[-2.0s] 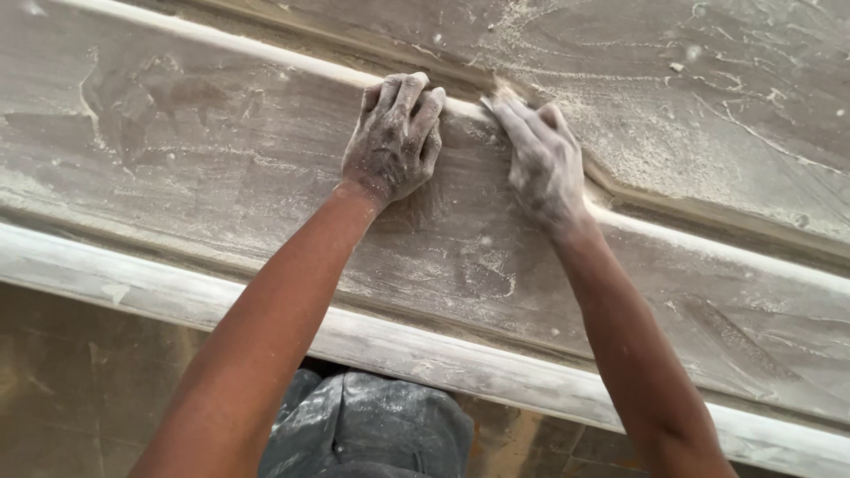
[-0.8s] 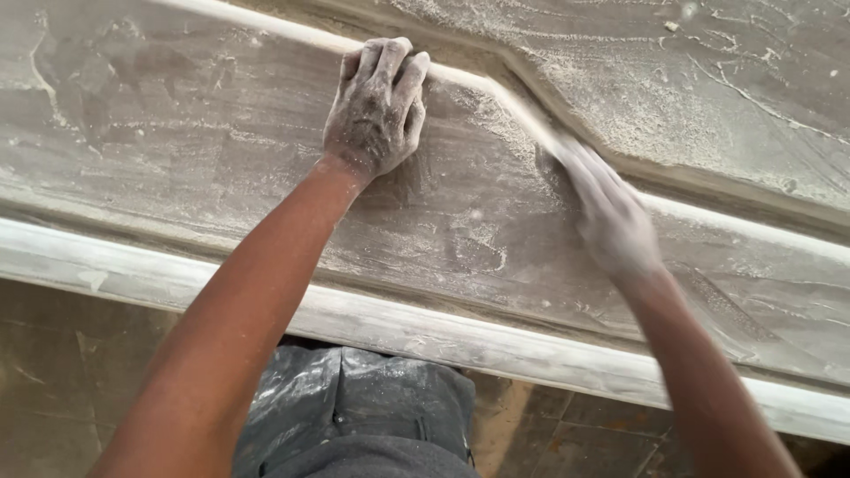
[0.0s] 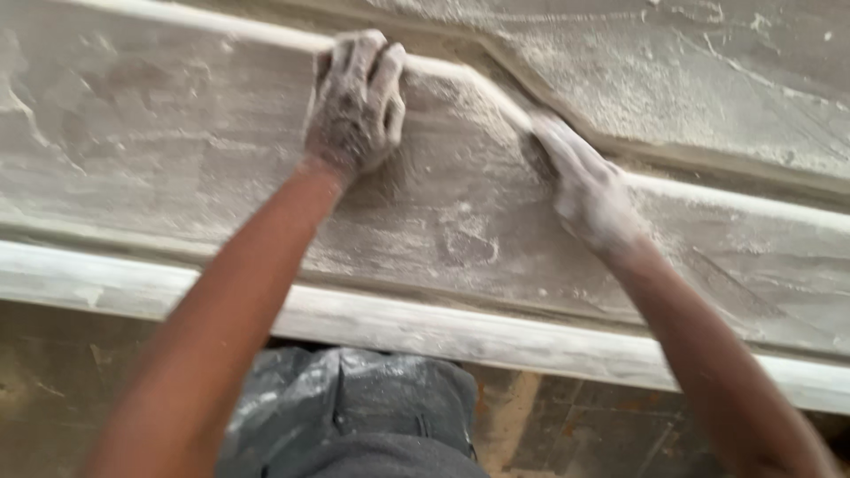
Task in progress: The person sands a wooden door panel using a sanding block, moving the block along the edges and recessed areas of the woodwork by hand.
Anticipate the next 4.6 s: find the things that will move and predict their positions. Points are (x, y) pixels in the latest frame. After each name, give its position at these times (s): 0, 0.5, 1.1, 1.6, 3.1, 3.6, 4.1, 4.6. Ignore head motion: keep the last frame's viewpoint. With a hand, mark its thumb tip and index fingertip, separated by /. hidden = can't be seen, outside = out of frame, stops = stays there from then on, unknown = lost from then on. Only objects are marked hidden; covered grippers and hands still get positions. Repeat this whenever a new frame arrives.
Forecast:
folded grey-brown sandpaper piece: (542, 130) (652, 185) (549, 142) (495, 95) hidden (689, 173) hidden hidden
flat olive-grey sanding block: hidden hidden hidden hidden hidden (482, 64) (523, 113) (450, 53)
left hand: (393, 92)/(396, 51) (392, 96)/(395, 56) (394, 101)/(396, 61) (390, 98)/(390, 56) (414, 115)/(426, 84) (487, 43)/(481, 38) (524, 125)/(551, 108) (456, 47)/(457, 58)
right hand: (564, 158)/(540, 129) (690, 229)/(643, 184) (560, 151)/(534, 120) (514, 112)/(482, 80) (606, 174)/(596, 109) (650, 155)/(682, 134) (673, 154)/(735, 135) (675, 160)/(736, 138)

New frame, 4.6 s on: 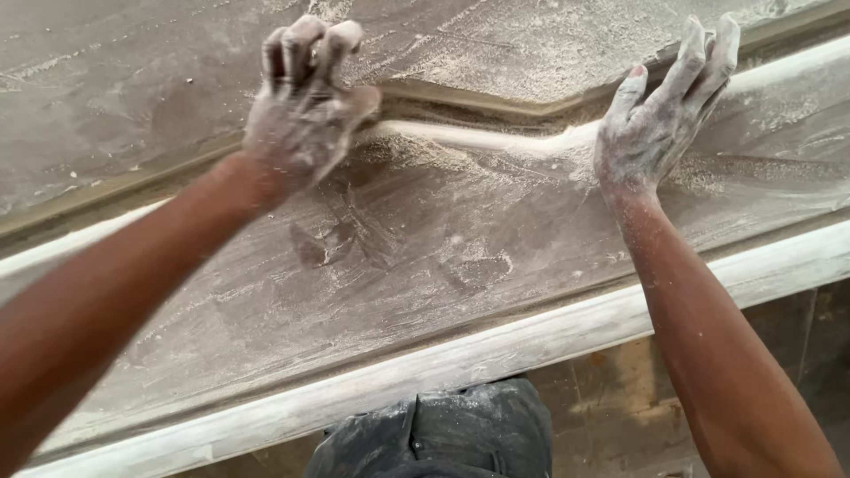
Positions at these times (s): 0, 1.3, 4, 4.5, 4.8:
folded grey-brown sandpaper piece: hidden (707, 88) (341, 143) (393, 143) (395, 134)
flat olive-grey sanding block: (361, 112) (333, 118) outside outside (30, 230)
left hand: (363, 102)/(370, 112) (337, 104)/(357, 111) outside outside (6, 234)/(18, 212)
right hand: (643, 77)/(695, 26) (647, 95)/(688, 31) (307, 137)/(269, 85) (350, 112)/(341, 69) (345, 102)/(340, 58)

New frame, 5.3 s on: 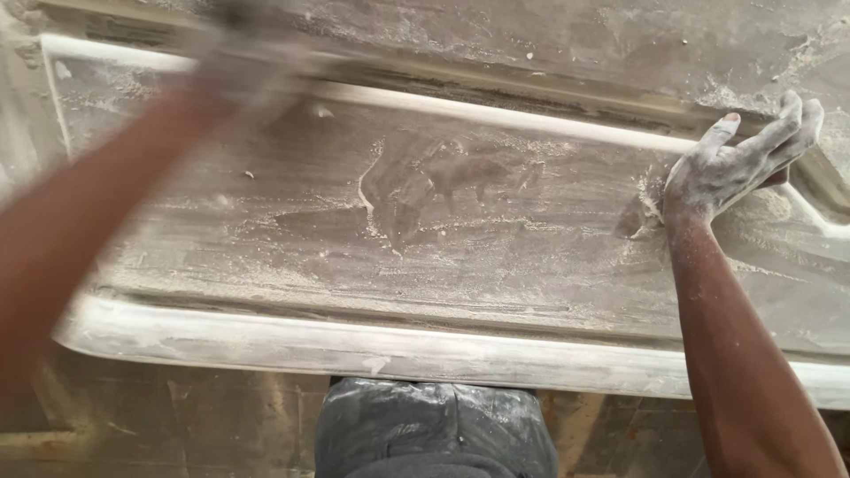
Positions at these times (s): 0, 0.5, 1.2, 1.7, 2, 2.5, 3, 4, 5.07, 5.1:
folded grey-brown sandpaper piece: (773, 173) (774, 178) outside outside outside (844, 179) (715, 147) (572, 122) (672, 143) (649, 138)
flat olive-grey sanding block: (325, 69) (558, 99) (539, 99) (607, 112) (780, 142) (585, 78) hidden hidden hidden hidden
left hand: (380, 73)/(392, 46) (522, 23)/(538, 52) (519, 79)/(494, 91) (604, 90)/(597, 66) (754, 121)/(724, 115) (589, 93)/(558, 105) (615, 206)/(672, 176) (426, 120)/(433, 112) (436, 117)/(430, 99) (436, 118)/(429, 100)
right hand: (730, 132)/(785, 99) (745, 120)/(805, 97) (837, 146)/outside (836, 148)/outside (833, 147)/outside (765, 168)/(811, 137) (736, 169)/(736, 139) (646, 148)/(605, 125) (697, 152)/(674, 132) (682, 149)/(660, 127)

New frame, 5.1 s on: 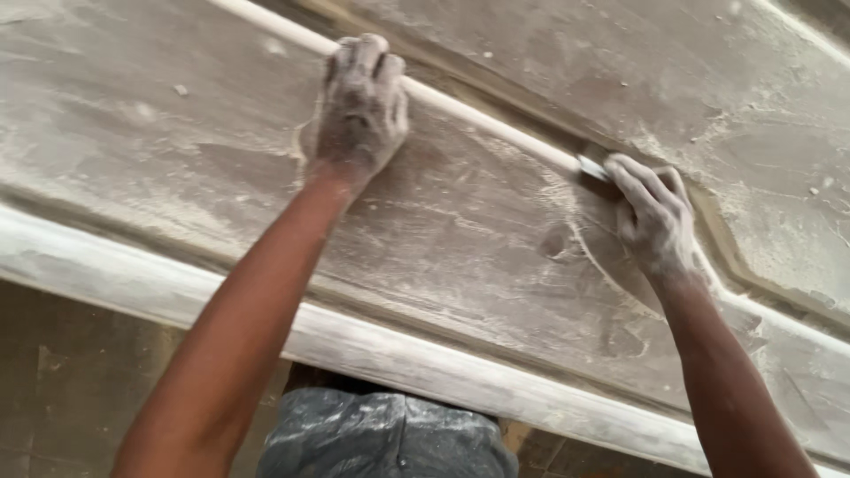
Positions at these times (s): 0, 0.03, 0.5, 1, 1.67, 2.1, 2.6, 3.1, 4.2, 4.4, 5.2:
folded grey-brown sandpaper piece: (598, 175) (579, 165) outside (299, 18) outside outside (397, 77) outside (599, 184) (663, 207) (524, 151)
left hand: (393, 92)/(390, 71) (393, 93)/(389, 72) (63, 1)/outside outside outside (28, 3)/outside outside outside (27, 3)/outside outside outside
right hand: (617, 189)/(601, 163) (605, 182)/(589, 155) outside (332, 49)/(287, 31) outside outside (379, 89)/(363, 54) (236, 9)/outside (593, 190)/(584, 177) (672, 223)/(651, 217) (509, 152)/(552, 123)

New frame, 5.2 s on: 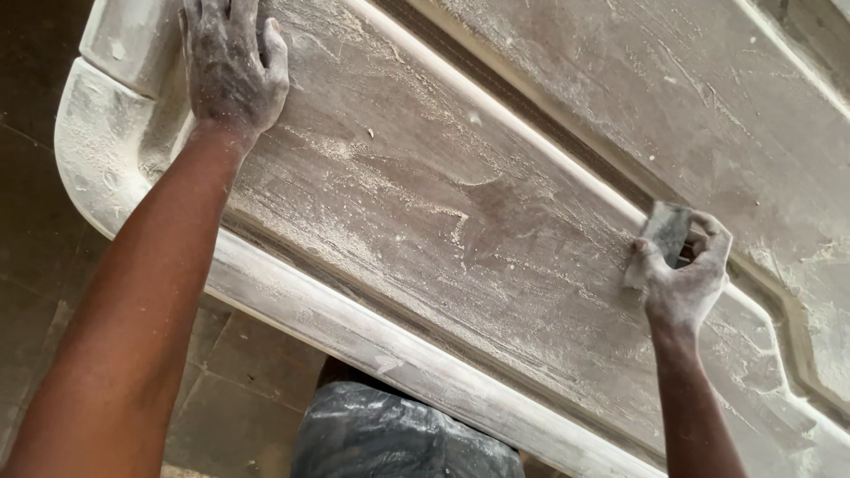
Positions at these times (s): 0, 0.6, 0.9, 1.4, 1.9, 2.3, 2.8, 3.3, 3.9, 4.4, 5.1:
folded grey-brown sandpaper piece: (660, 242) (553, 122) (476, 51) (521, 93) (537, 97) outside outside outside outside (516, 134) (210, 205)
left hand: (263, 27)/outside (261, 24)/outside (253, 26)/outside (252, 23)/outside (260, 38)/outside (269, 40)/outside (270, 37)/outside (275, 43)/outside (272, 37)/outside (312, 68)/(306, 22) (226, 213)/(233, 200)
right hand: (646, 240)/(694, 224) (531, 134)/(545, 112) (455, 77)/(483, 22) (497, 95)/(523, 76) (491, 101)/(516, 84) outside outside outside outside (515, 128)/(528, 136) (212, 210)/(200, 192)

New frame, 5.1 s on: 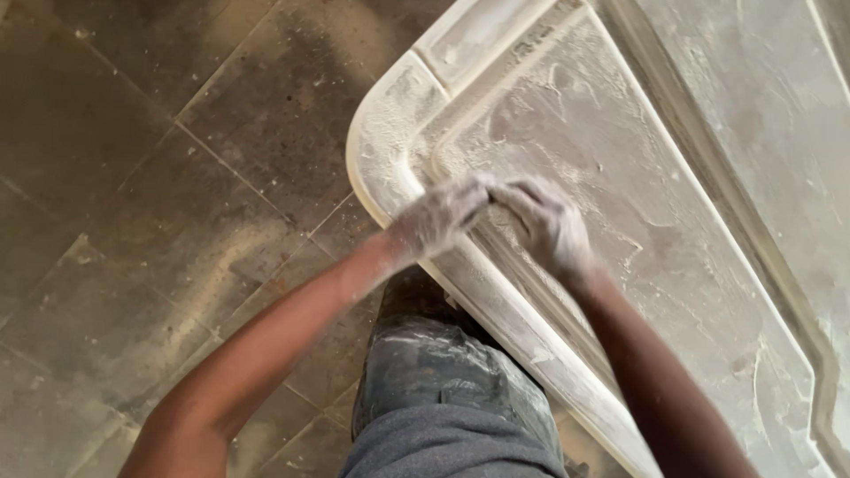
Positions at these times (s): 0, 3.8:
folded grey-brown sandpaper piece: (494, 197) (467, 111)
right hand: (493, 201)/(489, 184) (458, 156)/(424, 159)

